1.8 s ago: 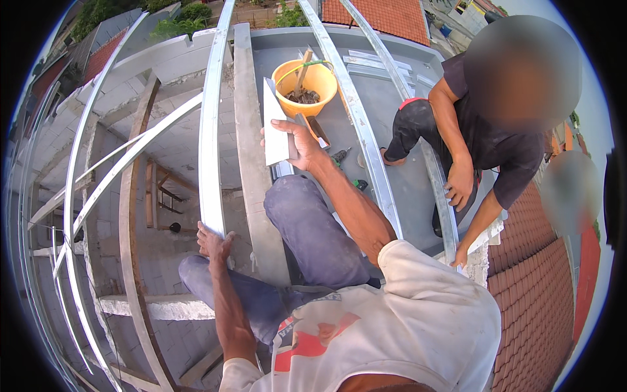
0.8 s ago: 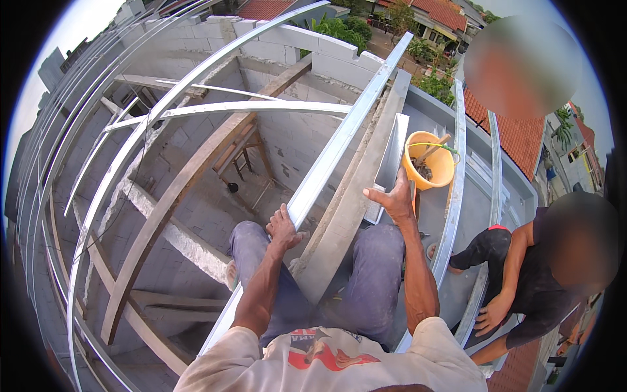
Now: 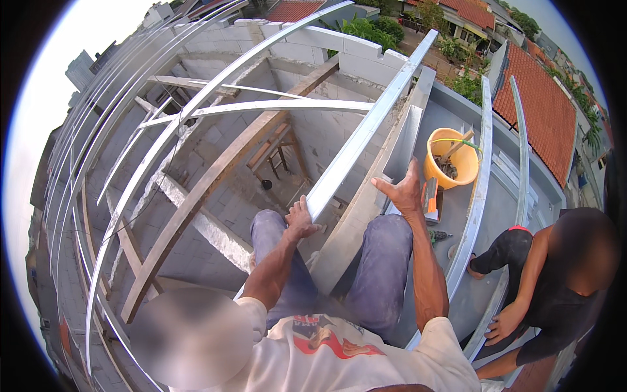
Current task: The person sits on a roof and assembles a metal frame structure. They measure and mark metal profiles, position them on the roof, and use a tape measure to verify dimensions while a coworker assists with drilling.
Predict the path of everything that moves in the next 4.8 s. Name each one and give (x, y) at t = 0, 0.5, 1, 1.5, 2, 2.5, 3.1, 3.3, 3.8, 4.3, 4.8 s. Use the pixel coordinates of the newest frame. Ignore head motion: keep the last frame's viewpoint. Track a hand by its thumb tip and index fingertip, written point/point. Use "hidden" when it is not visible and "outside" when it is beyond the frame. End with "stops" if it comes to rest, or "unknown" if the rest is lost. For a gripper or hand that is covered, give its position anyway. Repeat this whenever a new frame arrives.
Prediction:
short angle-cut metal channel piece: (404, 149) (412, 152) (394, 139) (387, 144) (397, 150) (408, 149) (405, 152) (406, 151) (400, 149) (395, 147) (392, 149)
left hand: (319, 228)/(301, 195) (318, 229)/(298, 194) (317, 229)/(296, 195) (322, 230)/(301, 196) (351, 161)/(352, 126) (389, 132)/(395, 104) (387, 138)/(393, 106) (386, 140)/(391, 107) (377, 148)/(385, 115) (368, 150)/(375, 118) (336, 198)/(339, 161)
right hand: (374, 179)/(399, 156) (438, 158)/(398, 127) (371, 165)/(389, 142) (368, 168)/(388, 151) (376, 164)/(404, 157) (385, 165)/(414, 161) (382, 166)/(412, 159) (383, 166)/(411, 161) (381, 165)/(408, 159) (376, 165)/(404, 159) (375, 172)/(401, 162)

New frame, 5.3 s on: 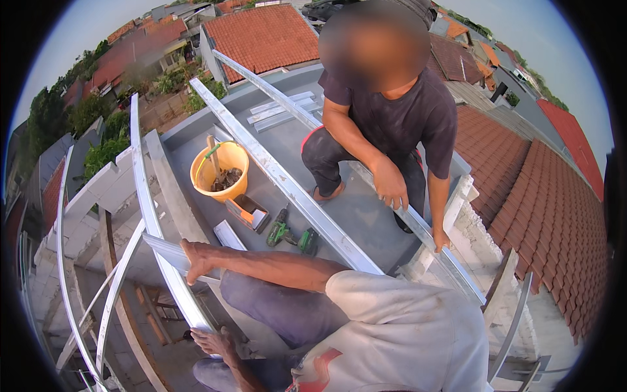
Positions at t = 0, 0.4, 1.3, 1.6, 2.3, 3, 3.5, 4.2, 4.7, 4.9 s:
short angle-cut metal channel piece: (173, 256) (172, 260) (192, 238) (183, 243) (177, 258) (170, 238) (166, 234) (232, 197) hidden hidden
left hand: (223, 332)/(189, 331) (220, 337)/(191, 335) (149, 234)/(128, 210) (178, 279)/(150, 259) (224, 331)/(189, 328) (228, 332)/(189, 330) (227, 333)/(189, 331) (232, 326)/(195, 328) stops
right hand: (194, 283)/(188, 249) (193, 286)/(186, 252) (193, 265)/(204, 228) (191, 270)/(195, 232) (198, 282)/(189, 248) (179, 268)/(179, 229) (176, 263)/(176, 224) (232, 226)/(240, 194) (263, 170)/(275, 140) (253, 182)/(262, 152)

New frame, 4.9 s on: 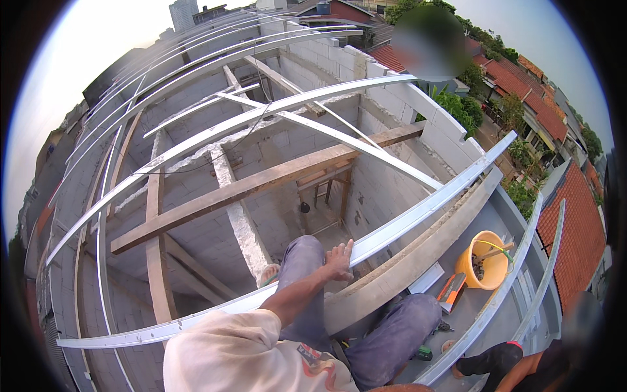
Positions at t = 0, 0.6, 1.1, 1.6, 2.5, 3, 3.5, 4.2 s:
left hand: (349, 278)/(349, 239) (344, 284)/(348, 251) (344, 280)/(350, 252) (345, 279)/(350, 251) (338, 286)/(345, 247) (359, 302)/(369, 277) (408, 320)/(441, 295) outside
right hand: (487, 304)/(508, 305) (412, 311)/(432, 303) (401, 314)/(417, 307) (385, 324)/(396, 316) (350, 374)/(355, 373) outside outside (473, 340)/(479, 345)

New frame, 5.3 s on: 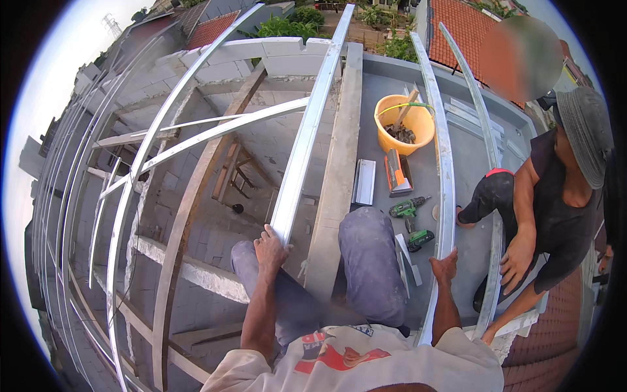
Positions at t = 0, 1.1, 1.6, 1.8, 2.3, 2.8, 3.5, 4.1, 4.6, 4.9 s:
left hand: (290, 248)/(263, 225) (291, 243)/(267, 222) (289, 237)/(272, 222) (292, 240)/(272, 223) (313, 206)/(287, 178) (398, 219)/(401, 195) (383, 215)/(387, 210) (375, 226)/(377, 207) (354, 250)/(345, 219) (294, 237)/(269, 215)
right hand: (431, 259)/(456, 247) (434, 257)/(460, 247) (441, 249)/(464, 244) (442, 254)/(465, 246) (437, 260)/(456, 249) stops

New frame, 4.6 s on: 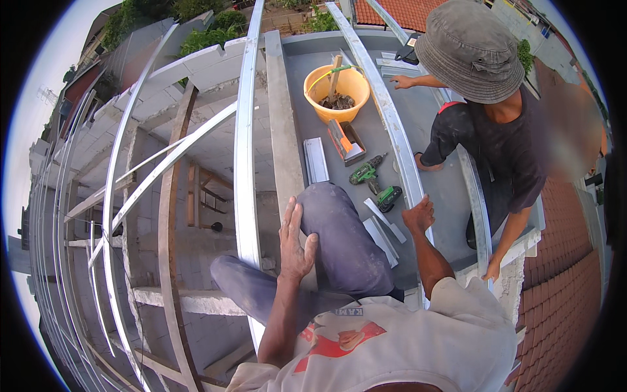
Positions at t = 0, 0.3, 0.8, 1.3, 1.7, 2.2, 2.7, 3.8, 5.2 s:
left hand: (314, 230)/(295, 204) (263, 237)/(232, 224) (261, 240)/(232, 232) (260, 240)/(231, 233) (259, 240)/(230, 233) (257, 240)/(229, 232) (258, 241)/(230, 232) (206, 139)/(177, 109) (262, 95)/(224, 67)
right hand: (410, 210)/(428, 194) (411, 212)/(428, 195) (411, 212)/(428, 196) (411, 211)/(428, 195) (408, 213)/(428, 195) (397, 222)/(413, 194) (379, 110)/(393, 103) (399, 216)/(413, 187) (406, 200)/(414, 180)

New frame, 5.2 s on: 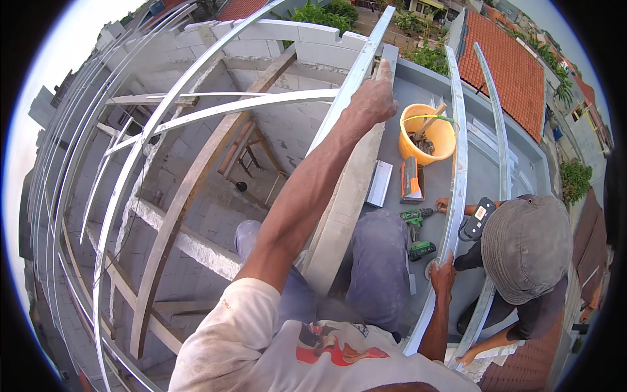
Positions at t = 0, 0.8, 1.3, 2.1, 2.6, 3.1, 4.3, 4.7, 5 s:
left hand: (395, 108)/(377, 62) (303, 201)/(287, 170) (297, 222)/(279, 192) (294, 223)/(279, 195) (290, 220)/(279, 196) (291, 220)/(279, 195) (290, 218)/(278, 191) (289, 218)/(276, 191) (294, 212)/(277, 188)
right hand: (436, 264)/(452, 251) (425, 286)/(452, 273) (445, 161)/(457, 165) (418, 298)/(449, 289) (421, 300)/(448, 290) (421, 300)/(447, 290) (418, 297)/(443, 288) stops

